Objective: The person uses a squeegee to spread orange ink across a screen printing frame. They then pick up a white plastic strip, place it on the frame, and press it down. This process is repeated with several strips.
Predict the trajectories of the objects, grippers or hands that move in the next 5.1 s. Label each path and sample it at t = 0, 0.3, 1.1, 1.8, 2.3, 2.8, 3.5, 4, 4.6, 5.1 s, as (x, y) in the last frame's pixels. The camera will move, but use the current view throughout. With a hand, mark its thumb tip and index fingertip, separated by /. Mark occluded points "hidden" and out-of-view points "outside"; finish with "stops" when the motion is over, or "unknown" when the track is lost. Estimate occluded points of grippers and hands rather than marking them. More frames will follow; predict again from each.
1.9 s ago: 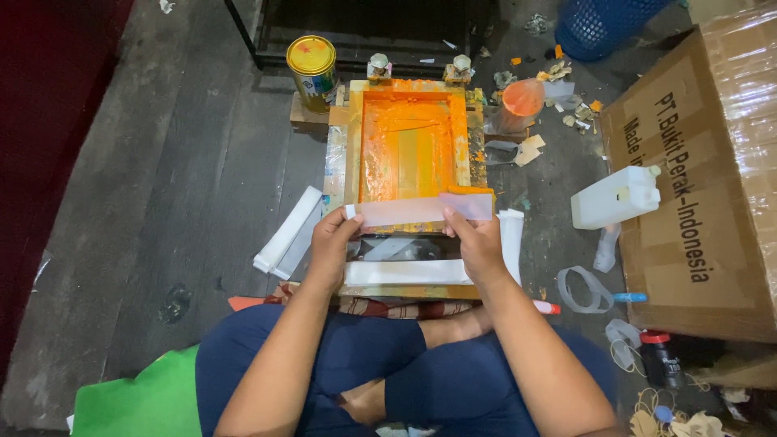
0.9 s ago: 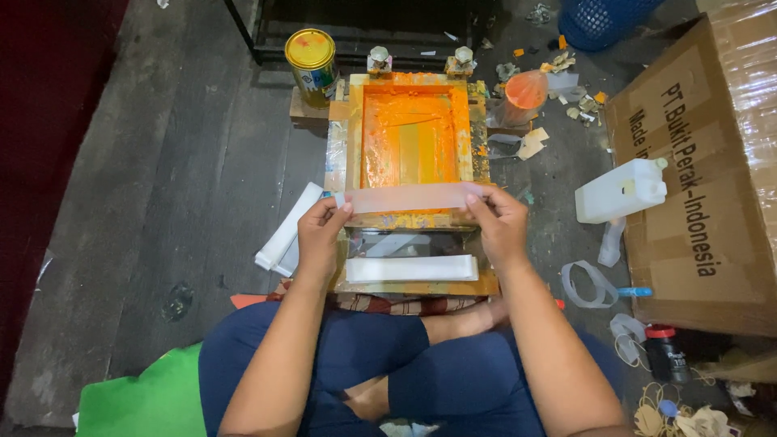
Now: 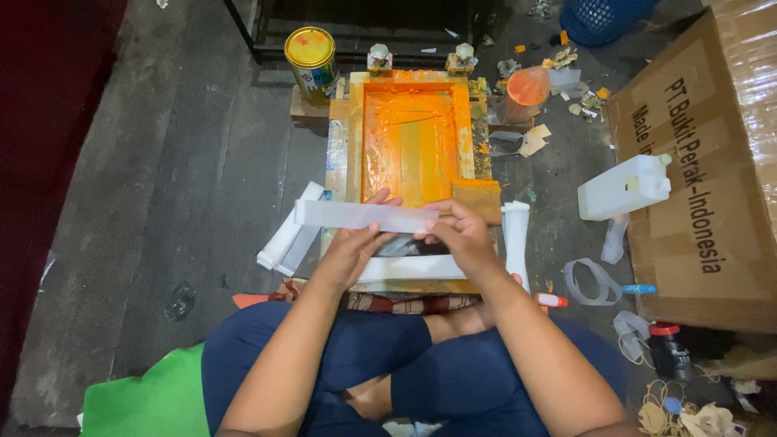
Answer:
translucent white plastic strip: (367, 216) (354, 227) (364, 227) (406, 211) (413, 195) (410, 187) (413, 197) (416, 197) (418, 187) (426, 198)
left hand: (381, 224)/(386, 192) (397, 233)/(408, 211) (388, 226)/(397, 222) (380, 217)/(390, 213) (353, 204)/(350, 197) (348, 202)/(345, 198) (340, 208)/(343, 194) (361, 209)/(348, 180) (359, 205)/(357, 200) (365, 206)/(364, 210)
right hand: (427, 224)/(423, 206) (406, 240)/(404, 227) (428, 224)/(427, 220) (458, 205)/(460, 202) (473, 195)/(477, 193) (476, 191)/(477, 183) (485, 192)/(479, 198) (487, 193)/(480, 199) (498, 196)/(495, 161) (470, 217)/(450, 180)

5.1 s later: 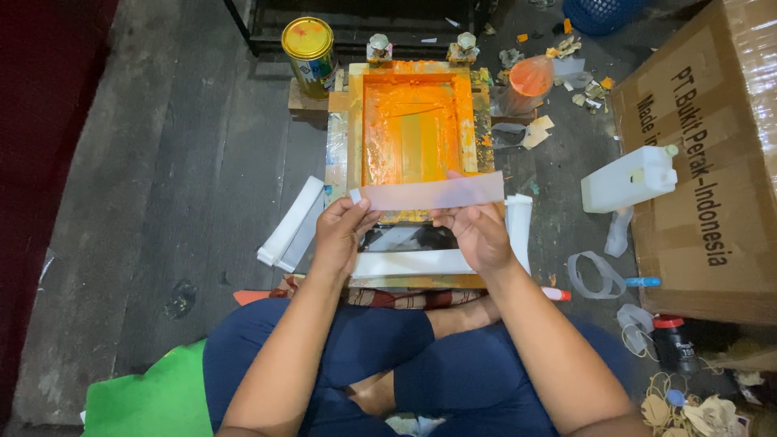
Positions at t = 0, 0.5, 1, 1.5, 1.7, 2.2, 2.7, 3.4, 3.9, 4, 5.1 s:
translucent white plastic strip: (427, 193) (457, 219) (449, 207) (414, 193) (406, 191) (393, 188) (374, 214) (383, 250) (411, 256) (413, 258) (411, 284)
left hand: (365, 202)/(364, 206) (399, 226)/(391, 227) (388, 213)/(384, 215) (352, 197)/(351, 200) (344, 194)/(344, 197) (329, 189)/(330, 191) (383, 215)/(386, 198) (394, 249)/(390, 241) (352, 264)/(349, 250) (354, 268)/(349, 254) (345, 307)/(350, 286)
right hand: (472, 212)/(452, 175) (425, 220)/(414, 203) (444, 204)/(434, 190) (464, 190)/(455, 178) (463, 190)/(457, 176) (458, 190)/(454, 180) (442, 207)/(451, 202) (447, 270)/(453, 265) (485, 254)/(494, 251) (490, 255)/(497, 252) (491, 268)/(495, 260)

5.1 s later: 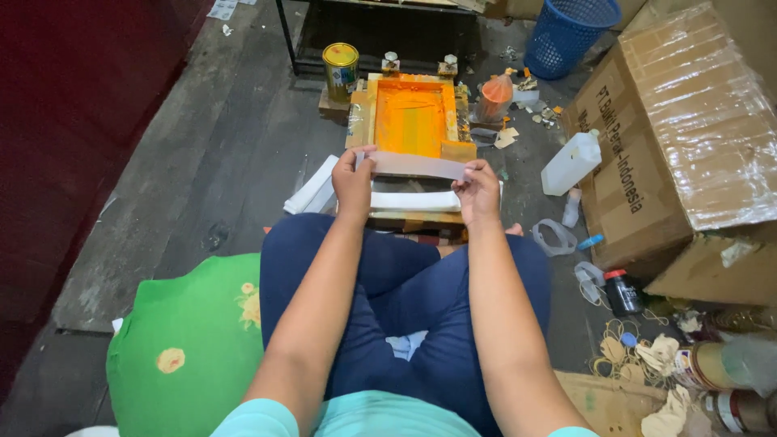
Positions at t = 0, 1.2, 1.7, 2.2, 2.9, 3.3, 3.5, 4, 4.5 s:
translucent white plastic strip: (413, 165) (315, 168) (316, 171) stops
left hand: (370, 164)/(374, 150) (300, 190)/(290, 183) (306, 189)/(289, 185) (305, 153)/(282, 135) (397, 211)/(398, 171) (395, 207)/(390, 179) (394, 206)/(389, 182) (388, 203)/(385, 187) (384, 202)/(381, 188)
right hand: (467, 171)/(470, 167) (331, 146)/(327, 146) (331, 153)/(329, 146) (359, 147)/(347, 121) (448, 212)/(445, 180) (451, 206)/(457, 170) (449, 204)/(450, 174) (444, 205)/(443, 183) (445, 204)/(443, 186)

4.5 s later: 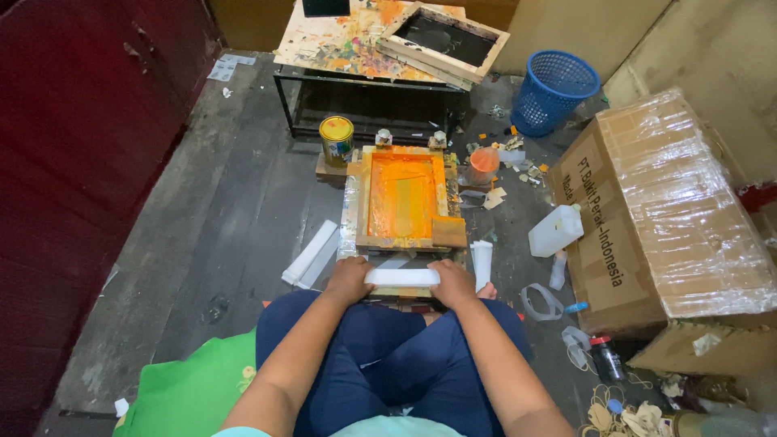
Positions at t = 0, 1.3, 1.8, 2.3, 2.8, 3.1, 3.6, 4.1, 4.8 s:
translucent white plastic strip: (403, 276) (404, 274) (404, 260) (401, 245) (399, 232) (398, 231) (397, 230) (404, 228) (427, 226)
left hand: (373, 286)/(371, 270) (373, 284)/(373, 267) (380, 272)/(376, 252) (377, 253)/(371, 233) (363, 237)/(358, 226) (362, 236)/(356, 225) (361, 237)/(354, 227) (368, 242)/(361, 235) (398, 274)/(400, 262)
right hand: (431, 287)/(430, 267) (430, 285)/(429, 268) (431, 272)/(433, 254) (434, 250)/(433, 239) (432, 224)/(439, 212) (417, 226)/(410, 227) (425, 223)/(426, 230) (411, 233)/(416, 232) (433, 223)/(437, 215)

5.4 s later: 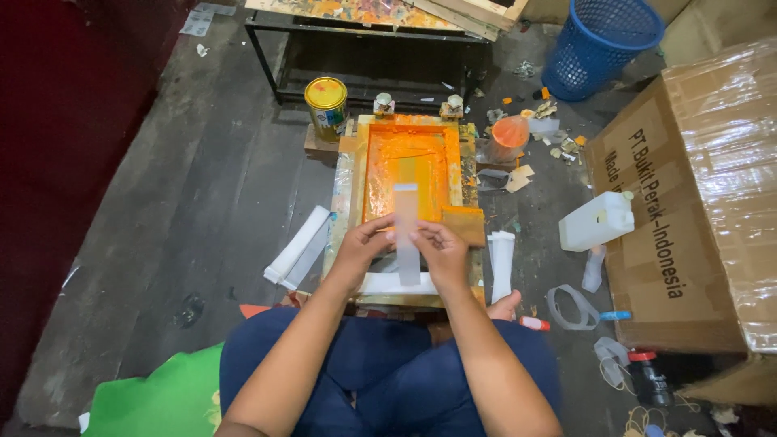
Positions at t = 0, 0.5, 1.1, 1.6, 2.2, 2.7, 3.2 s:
translucent white plastic strip: (407, 233) (385, 225) (393, 228) (407, 222) (440, 244) (415, 236) (380, 230)
left hand: (395, 233)/(395, 216) (387, 220)/(389, 217) (364, 231)/(364, 233) (356, 229)/(365, 232) (388, 247)/(392, 248) (362, 236)/(367, 241) (332, 229)/(340, 237)
right hand: (410, 235)/(417, 221) (388, 254)/(393, 245) (427, 225)/(431, 223) (433, 220)/(432, 226) (401, 237)/(400, 240) (413, 235)/(413, 235) (413, 229)/(413, 226)

